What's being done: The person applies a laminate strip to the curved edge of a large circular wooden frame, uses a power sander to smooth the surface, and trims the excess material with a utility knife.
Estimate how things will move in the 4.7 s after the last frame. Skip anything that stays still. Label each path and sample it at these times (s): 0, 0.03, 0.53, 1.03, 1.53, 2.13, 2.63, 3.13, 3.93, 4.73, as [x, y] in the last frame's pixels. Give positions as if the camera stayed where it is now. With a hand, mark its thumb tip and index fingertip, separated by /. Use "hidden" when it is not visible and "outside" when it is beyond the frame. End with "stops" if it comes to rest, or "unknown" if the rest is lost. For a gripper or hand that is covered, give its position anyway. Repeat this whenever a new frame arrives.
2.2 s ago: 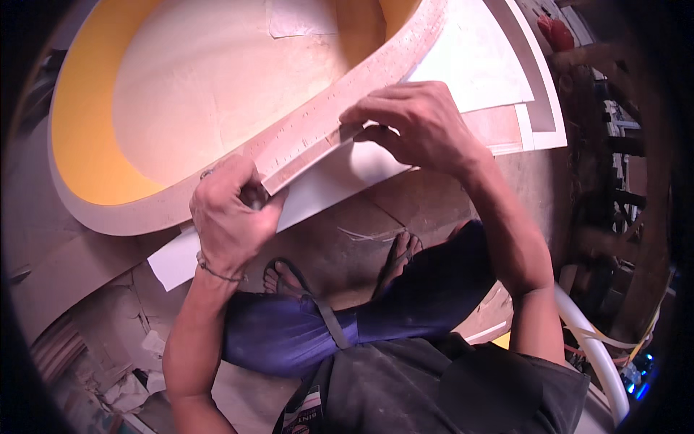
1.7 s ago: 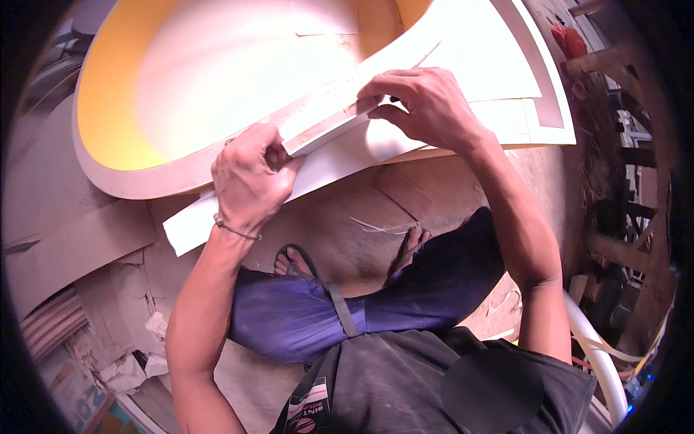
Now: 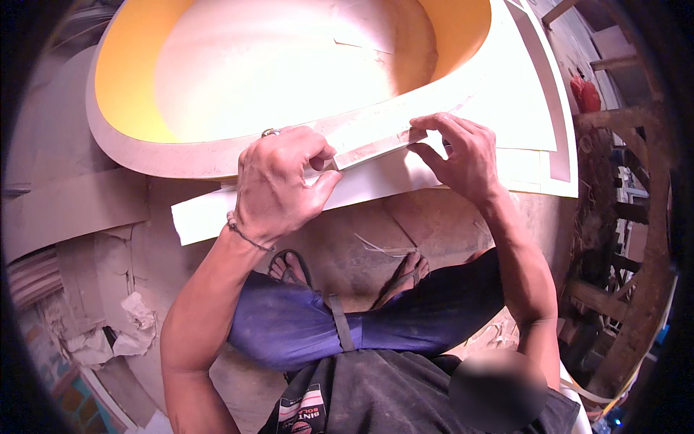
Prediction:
white-grey laminate strip: [352, 187] [352, 187] [352, 187] [352, 187] [352, 187] [352, 187] [352, 187] [352, 187] [352, 187] [370, 167]
small rectangular wooden block: [374, 149] [373, 149] [371, 150] [357, 155] [343, 159] [322, 159] [312, 160] [296, 159] [575, 181] [556, 135]
black marker pen: hidden hidden hidden hidden [419, 159] [397, 162] [383, 164] hidden hidden hidden
left hand: [330, 171]/[326, 159] [330, 171]/[326, 158] [321, 169]/[321, 159] [301, 168]/[303, 158] [284, 175]/[286, 160] [274, 169]/[277, 157] [270, 170]/[271, 155] [261, 165]/[258, 152] [398, 201]/[395, 202] [363, 173]/[366, 172]
right hand: [416, 144]/[418, 129] [416, 144]/[418, 129] [415, 146]/[417, 134] [407, 154]/[407, 144] [390, 159]/[390, 150] [375, 166]/[378, 155] [363, 170]/[367, 156] [345, 166]/[346, 154] [564, 205]/[568, 195] [560, 157]/[563, 155]

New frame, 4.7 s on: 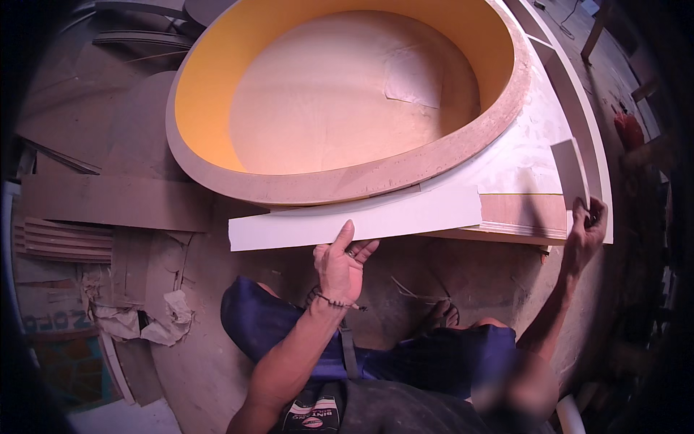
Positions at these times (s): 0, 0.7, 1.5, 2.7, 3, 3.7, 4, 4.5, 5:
white-grey laminate strip: [356, 219] [266, 158] [279, 114] [267, 128] [301, 135] hidden hidden hidden hidden
small rectangular wooden block: [570, 176] [534, 177] [522, 303] [518, 302] [517, 302] [517, 302] [517, 302] hidden hidden
left hand: [347, 224]/[355, 223] [282, 167]/[288, 162] [273, 118]/[280, 113] [300, 134]/[299, 132] [309, 144]/[299, 137] unknown
right hand: [581, 202]/[586, 199] [547, 195]/[560, 189] [542, 303]/[537, 304] [454, 277]/[464, 237] [389, 304]/[393, 283] [521, 418]/[489, 406] unknown

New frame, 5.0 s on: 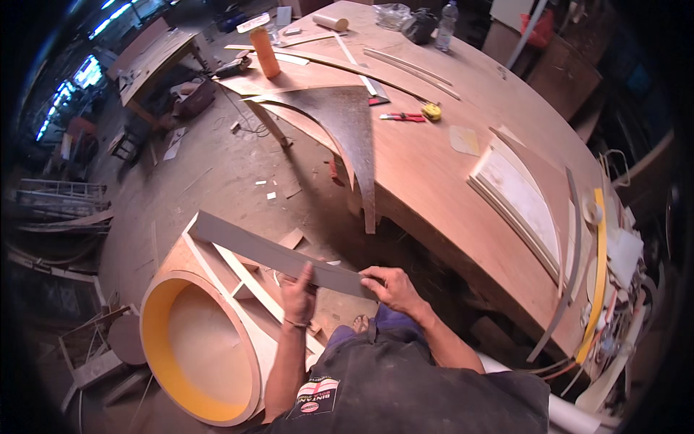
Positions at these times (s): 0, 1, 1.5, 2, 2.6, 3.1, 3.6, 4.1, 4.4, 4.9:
white-grey laminate strip: [284, 259] [211, 201] [235, 158] [227, 155] [221, 149] [228, 107] [215, 104] [207, 98] [199, 99] [190, 96]
dark brown curved laminate offcut: [343, 117] [350, 95] [557, 95] [568, 193] [552, 184] [547, 177] stops
curved plywood offcut: [320, 130] [320, 130] [320, 130] [320, 130] [320, 130] [334, 108] [390, 93] [465, 105] [421, 84] [421, 84]
left hand: [301, 264]/[299, 258] [211, 192]/[213, 190] [235, 147]/[240, 152] [237, 146]/[240, 148] [228, 138]/[227, 138] [243, 108]/[244, 103] [229, 104]/[230, 101] [218, 100]/[214, 99] [206, 94]/[200, 93] [192, 95]/[189, 94]
right hand: [367, 279]/[365, 269] [374, 130]/[376, 127] [546, 196]/[551, 188] [564, 260]/[567, 265] [538, 237]/[545, 240] [343, 162]/[368, 148] [386, 153]/[415, 154] [460, 153]/[475, 164] [405, 116]/[417, 119] [235, 73]/[244, 87]

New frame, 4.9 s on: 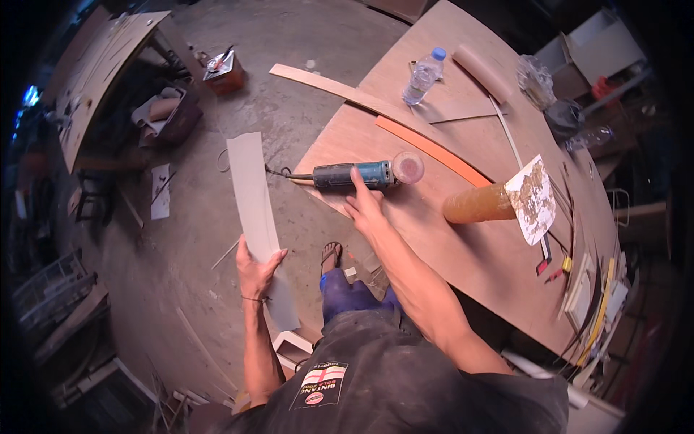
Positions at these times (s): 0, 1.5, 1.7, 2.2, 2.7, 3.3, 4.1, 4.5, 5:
white-grey laminate strip: [261, 233] [476, 288] [466, 287] stops
blue angle grinder with sanding disc: [363, 175] [417, 386] [416, 382] [434, 372] [425, 372] [440, 357] [439, 324] [390, 213] [370, 183]
left hand: [285, 251]/[261, 237] [459, 299]/[487, 279] [414, 344]/[435, 323] [372, 362]/[386, 363] [378, 358]/[388, 344] [390, 348]/[402, 333] [386, 300]/[413, 290] [346, 196]/[369, 184] [337, 181]/[355, 160]
right hand: [355, 170]/[362, 188] [408, 376]/[408, 374] [409, 369]/[410, 368] [415, 395]/[433, 362] [404, 388]/[421, 363] [417, 376]/[434, 350] [427, 355]/[438, 330] [406, 227]/[391, 220] [456, 266]/[453, 266]

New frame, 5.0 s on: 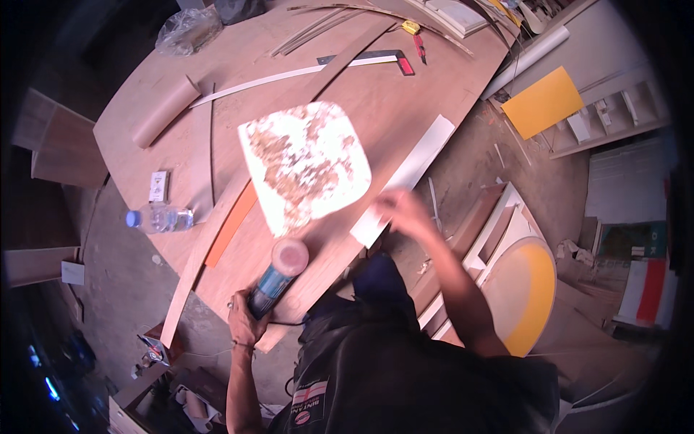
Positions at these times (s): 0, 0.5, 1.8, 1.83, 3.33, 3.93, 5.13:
blue angle grinder with sanding disc: [273, 282] [267, 301] [281, 275] stops
steel try square with red handle: [376, 58] [366, 62] [538, 199] [536, 202] [430, 197] [426, 191] [415, 202]
left hand: [270, 311]/[250, 292] [269, 323]/[242, 309] [416, 183]/[407, 155] [417, 183]/[408, 155] [430, 158]/[448, 146] stops
right hand: [375, 205]/[375, 204] [390, 65]/[382, 51] [533, 195]/[532, 184] [534, 199]/[533, 188] [432, 164]/[435, 165] [428, 163]/[433, 163] [415, 168]/[425, 170]

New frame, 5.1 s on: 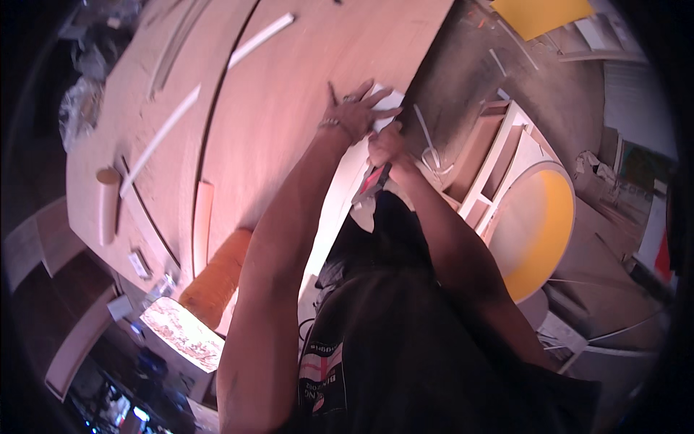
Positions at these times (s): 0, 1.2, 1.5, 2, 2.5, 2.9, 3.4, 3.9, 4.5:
steel try square with red handle: [374, 176] [399, 177] [398, 174] [391, 172] [404, 189] [382, 190] [381, 186] [381, 190] [384, 199]
left hand: [371, 135]/[398, 111] [362, 187]/[340, 160] [357, 184]/[343, 162] [358, 184]/[341, 162] [364, 191]/[336, 164] [367, 190]/[334, 164] [367, 187]/[339, 163] [360, 197]/[340, 166] [365, 197]/[343, 169]
right hand: [366, 133]/[381, 129] [386, 140]/[383, 141] [386, 140]/[384, 138] [377, 151]/[386, 154] [401, 168]/[395, 159] [379, 162]/[379, 158] [370, 169]/[378, 169] [377, 156]/[384, 154] [380, 166]/[387, 163]

